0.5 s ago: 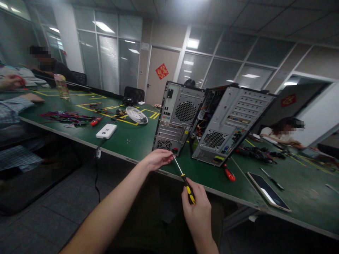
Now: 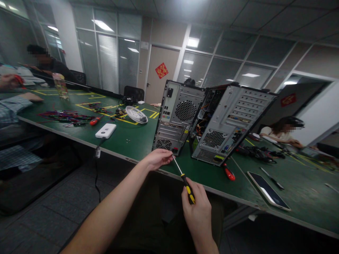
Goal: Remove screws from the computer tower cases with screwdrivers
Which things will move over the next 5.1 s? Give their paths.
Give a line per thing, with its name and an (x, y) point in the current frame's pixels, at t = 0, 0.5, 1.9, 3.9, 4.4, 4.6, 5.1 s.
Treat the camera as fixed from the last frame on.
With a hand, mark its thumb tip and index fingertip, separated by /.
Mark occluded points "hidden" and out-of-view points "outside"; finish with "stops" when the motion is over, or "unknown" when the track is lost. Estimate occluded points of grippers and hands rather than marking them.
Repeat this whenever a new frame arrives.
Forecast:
yellow and black screwdriver: (184, 179) (171, 172) (158, 161) (156, 156) (158, 153) (158, 153) (157, 156)
right hand: (186, 187)/(184, 178) (172, 180)/(171, 171) (156, 169)/(156, 160) (155, 170)/(152, 159) (157, 163)/(153, 156) (156, 163)/(154, 154) (157, 167)/(153, 159)

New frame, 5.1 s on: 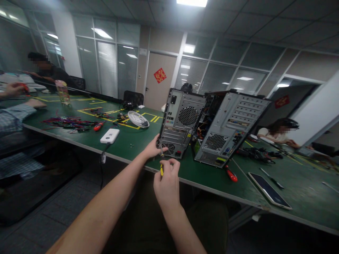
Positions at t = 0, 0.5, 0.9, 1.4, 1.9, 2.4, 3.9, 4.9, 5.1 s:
right hand: (163, 171)/(159, 163) (161, 167)/(158, 165) (162, 169)/(160, 162) (158, 172)/(156, 165) (158, 172)/(154, 167) (160, 170)/(157, 162) (160, 174)/(161, 167) (159, 175)/(157, 170) (159, 176)/(153, 168)

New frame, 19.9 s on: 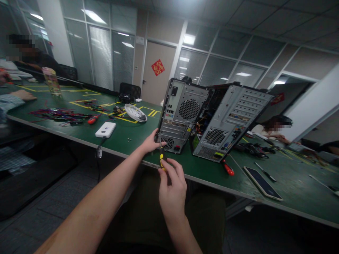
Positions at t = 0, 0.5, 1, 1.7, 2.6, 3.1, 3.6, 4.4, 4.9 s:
right hand: (165, 169)/(160, 160) (164, 171)/(156, 160) (163, 169)/(160, 161) (161, 169)/(159, 161) (161, 168)/(160, 161) (158, 168)/(157, 158) stops

